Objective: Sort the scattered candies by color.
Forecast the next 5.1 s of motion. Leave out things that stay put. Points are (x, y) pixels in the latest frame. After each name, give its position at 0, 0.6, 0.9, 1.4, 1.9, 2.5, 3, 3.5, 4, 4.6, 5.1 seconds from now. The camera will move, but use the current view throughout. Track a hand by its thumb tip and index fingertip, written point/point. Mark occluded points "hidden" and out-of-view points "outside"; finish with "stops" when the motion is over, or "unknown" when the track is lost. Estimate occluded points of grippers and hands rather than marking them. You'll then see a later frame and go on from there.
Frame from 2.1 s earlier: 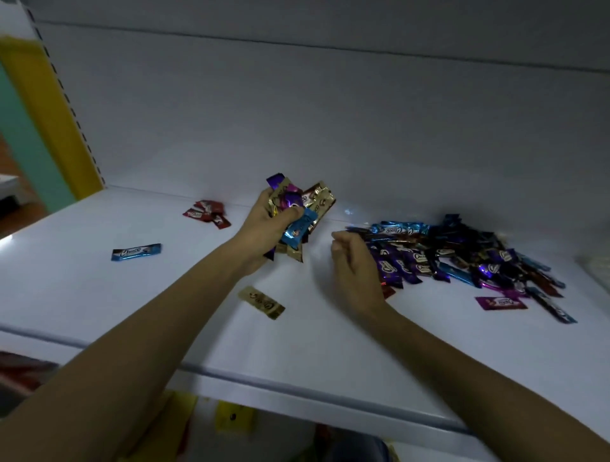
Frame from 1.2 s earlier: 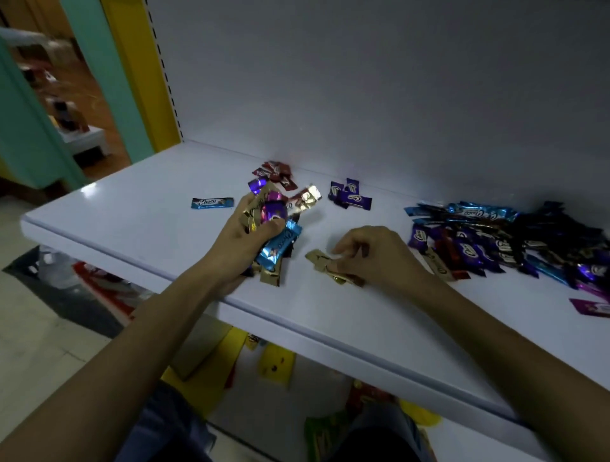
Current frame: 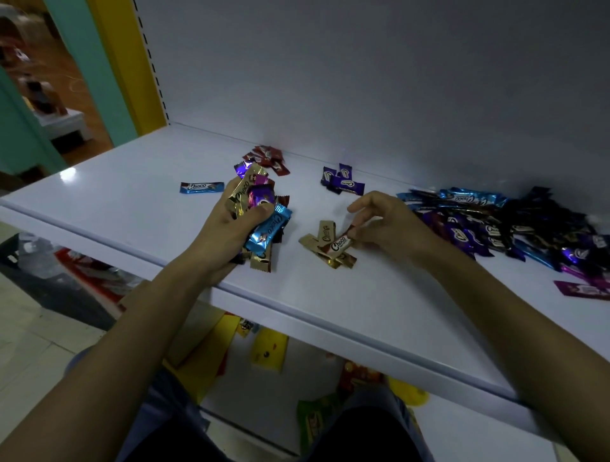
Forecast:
handful of mixed candies: (257, 213) (183, 189) (134, 188) (142, 190) (155, 187) (266, 190) (262, 190) (252, 186) (211, 181) (152, 202) (252, 199)
blue candy: (268, 230) (208, 185) (205, 181) hidden hidden (164, 179) stops
purple candy: hidden hidden (147, 179) (136, 173) (155, 167) (349, 177) (354, 180) stops
pink candy: hidden hidden hidden hidden (128, 160) (266, 171) (269, 172) (284, 172) (261, 175) (218, 195) (184, 211)
gold candy: hidden hidden hidden hidden hidden (274, 233) (270, 238) (284, 244) (284, 244) (284, 244) (293, 242)
gold candy: hidden hidden hidden hidden hidden (252, 167) (253, 160) (247, 158) (196, 151) (118, 173) (240, 172)
purple candy: hidden hidden hidden hidden hidden hidden hidden (237, 144) (179, 135) (89, 158) (227, 161)
left hand: (272, 204)/(267, 180) (192, 172)/(184, 160) (136, 170)/(128, 163) (135, 169)/(131, 161) (148, 163)/(148, 156) (273, 184)/(271, 165) (276, 186)/(272, 162) (269, 185)/(262, 160) (227, 170)/(208, 145) (162, 181)/(142, 161) (266, 188)/(256, 169)
right hand: (349, 236)/(348, 215) (208, 187)/(215, 187) (213, 185)/(212, 181) (163, 157)/(164, 168) (158, 168)/(157, 165) (350, 174)/(353, 168) (266, 174)/(277, 183) (301, 164)/(301, 169) (281, 170)/(275, 170) (203, 191)/(204, 189) (275, 247)/(276, 239)

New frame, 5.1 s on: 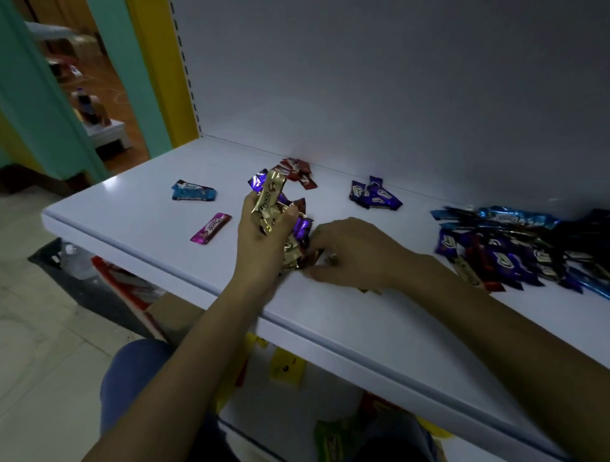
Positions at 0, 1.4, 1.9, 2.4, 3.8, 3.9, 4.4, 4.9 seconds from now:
handful of mixed candies: (280, 217) (303, 231) (306, 232) (291, 230) (290, 224) (290, 225) (294, 228) (296, 230)
gold candy: (271, 192) (360, 246) (357, 247) (357, 247) hidden hidden hidden hidden
purple candy: (258, 182) (303, 196) (314, 190) (387, 190) (392, 186) (392, 186) (392, 186) hidden
purple candy: hidden hidden hidden hidden (287, 193) (289, 195) (297, 193) (381, 191)
left hand: (295, 207)/(286, 187) (317, 222)/(309, 194) (320, 228)/(307, 179) (300, 215)/(288, 197) (310, 220)/(284, 189) (311, 222)/(286, 189) (313, 230)/(294, 193) (314, 226)/(295, 191)
right hand: (302, 267)/(303, 257) (344, 243)/(347, 236) (310, 204)/(312, 214) (395, 183)/(392, 184) (301, 200)/(302, 204) (297, 194)/(301, 201) (304, 204)/(304, 199) (388, 197)/(385, 199)

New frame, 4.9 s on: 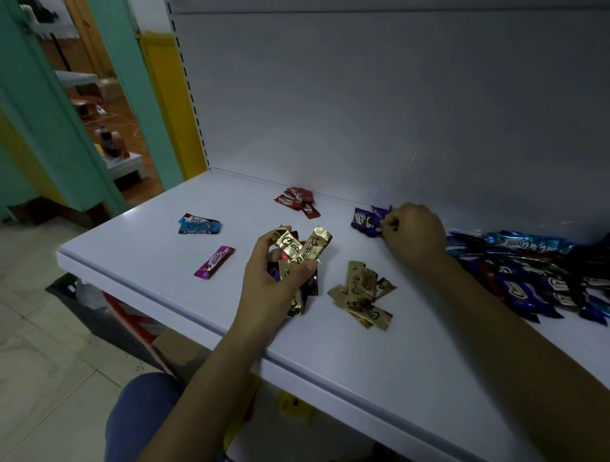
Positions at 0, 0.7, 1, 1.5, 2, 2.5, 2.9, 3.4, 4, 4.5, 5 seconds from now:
handful of mixed candies: (295, 265) (292, 270) (295, 272) (297, 273) (298, 272) (298, 272) (297, 274) (288, 273) (290, 267) (272, 260) (273, 262)
purple candy: (383, 219) (398, 219) (398, 219) hidden hidden hidden hidden hidden hidden hidden hidden
gold candy: (288, 244) (286, 243) (294, 245) (353, 248) (388, 290) hidden hidden hidden hidden hidden hidden
gold candy: (314, 246) (309, 232) (312, 236) (381, 242) (403, 264) (387, 291) (385, 288) (384, 285) (384, 285) (384, 285) hidden
red candy: hidden hidden hidden (297, 244) (299, 242) (298, 241) (293, 238) (297, 221) (344, 198) (306, 179) (298, 196)
blue candy: hidden hidden hidden hidden hidden hidden hidden hidden (300, 233) (275, 224) (280, 221)
left hand: (313, 260)/(294, 226) (310, 264)/(291, 220) (309, 267)/(294, 221) (313, 265)/(304, 239) (311, 264)/(303, 236) (311, 262)/(296, 230) (308, 259)/(298, 230) (299, 250)/(288, 233) (295, 247)/(289, 233) (272, 236)/(265, 227) (276, 237)/(269, 227)
right hand: (391, 225)/(388, 227) (302, 246)/(304, 210) (298, 253)/(305, 240) (364, 246)/(371, 253) (391, 250)/(381, 257) (379, 283)/(383, 265) (291, 239)/(298, 237) (302, 211)/(304, 219) (347, 200)/(349, 199) (313, 179)/(310, 180) (276, 204)/(277, 222)

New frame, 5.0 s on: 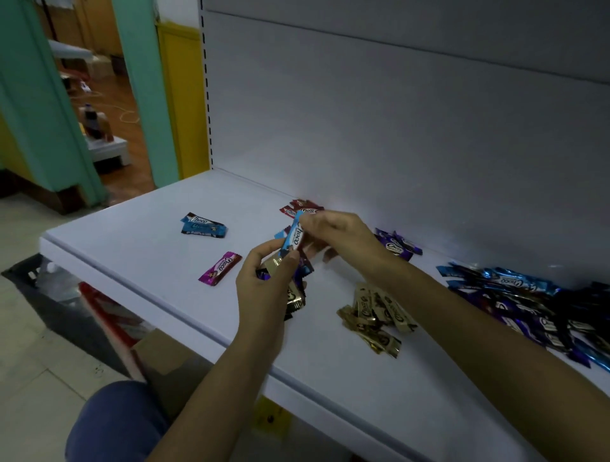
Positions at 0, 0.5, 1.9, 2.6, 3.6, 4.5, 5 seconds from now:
handful of mixed candies: (288, 276) (279, 279) (157, 257) (261, 260) (331, 258) (325, 256) (327, 264)
blue candy: (295, 234) (307, 217) (209, 226) stops
purple candy: hidden hidden hidden (258, 238) (390, 226) (404, 242) hidden
purple candy: hidden hidden hidden hidden (344, 248) (336, 236) (367, 223)
left hand: (295, 251)/(287, 240) (291, 254)/(277, 231) (155, 230)/(149, 216) (250, 222)/(249, 202) (331, 247)/(329, 234) (326, 248)/(322, 233) (328, 255)/(326, 238)
right hand: (299, 218)/(295, 236) (303, 222)/(296, 217) (210, 220)/(209, 220) (256, 256)/(259, 232) (388, 228)/(385, 224) (345, 245)/(337, 237) (377, 230)/(370, 220)

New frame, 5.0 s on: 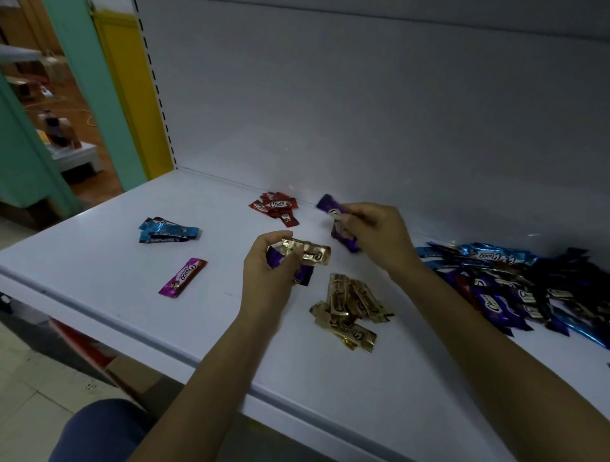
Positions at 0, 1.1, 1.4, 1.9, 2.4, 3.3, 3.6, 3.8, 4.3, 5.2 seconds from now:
purple candy: (335, 211) (362, 228) (371, 233) (371, 233) hidden hidden hidden hidden hidden hidden
gold candy: (307, 251) (336, 230) (361, 305) (350, 300) stops
purple candy: (290, 267) (289, 257) (295, 266) (298, 253) (369, 225) (384, 235) hidden hidden hidden hidden
handful of mixed candies: hidden hidden hidden hidden hidden (517, 287) (531, 277) (521, 267) (502, 253) (254, 255)
purple candy: hidden hidden hidden hidden hidden hidden hidden hidden (536, 225) (257, 224)
left hand: (296, 249)/(292, 233) (299, 255)/(282, 221) (299, 268)/(311, 241) (287, 236)/(289, 232) (320, 244)/(322, 234) (538, 319)/(523, 255) (533, 301)/(521, 273) (517, 279)/(526, 258) (521, 245)/(522, 237) (267, 220)/(275, 233)
right hand: (346, 217)/(339, 207) (346, 231)/(346, 229) (357, 304)/(353, 301) (306, 254)/(295, 246) (384, 219)/(382, 229) (569, 284)/(553, 282) (575, 284)/(561, 281) (594, 282)/(585, 277) (556, 254)/(560, 223) (271, 216)/(272, 219)

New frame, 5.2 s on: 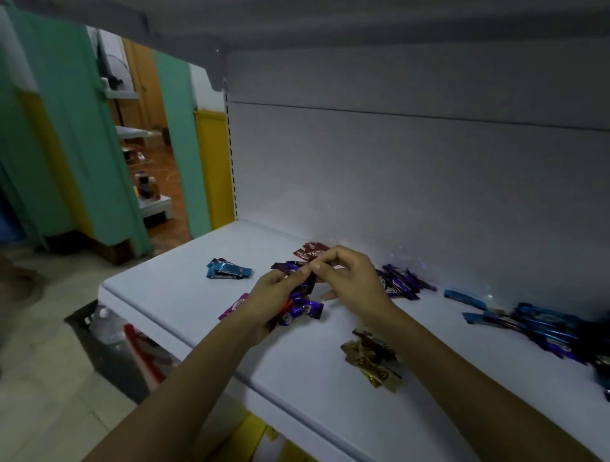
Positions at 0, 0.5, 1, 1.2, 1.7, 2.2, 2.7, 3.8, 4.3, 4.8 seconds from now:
handful of mixed candies: (296, 293) (318, 289) (322, 291) (312, 288) (313, 287) (320, 289) (324, 289) (321, 291) (314, 286) (194, 261)
purple candy: (301, 268) (405, 259) (402, 271) (401, 276) hidden hidden hidden hidden hidden hidden
purple candy: hidden hidden (319, 283) (311, 280) (367, 266) (399, 275) (403, 275) (403, 275) hidden hidden
gold candy: hidden hidden hidden hidden hidden (332, 281) (337, 281) (379, 332) (378, 332) hidden
blue candy: hidden hidden hidden hidden hidden hidden (328, 269) (338, 283) (330, 270) (230, 244)
left hand: (309, 266)/(314, 277) (332, 281)/(328, 276) (337, 286)/(334, 276) (322, 285)/(321, 268) (327, 279)/(322, 271) (332, 286)/(332, 273) (339, 290)/(313, 242) (332, 288)/(323, 266) (327, 283)/(316, 264) (211, 257)/(195, 240)
right hand: (313, 262)/(313, 265) (417, 257)/(414, 262) (342, 272)/(346, 266) (312, 286)/(310, 265) (371, 257)/(364, 260) (397, 279)/(396, 275) (341, 279)/(337, 271) (371, 326)/(368, 312) (330, 274)/(334, 278) (239, 239)/(238, 243)

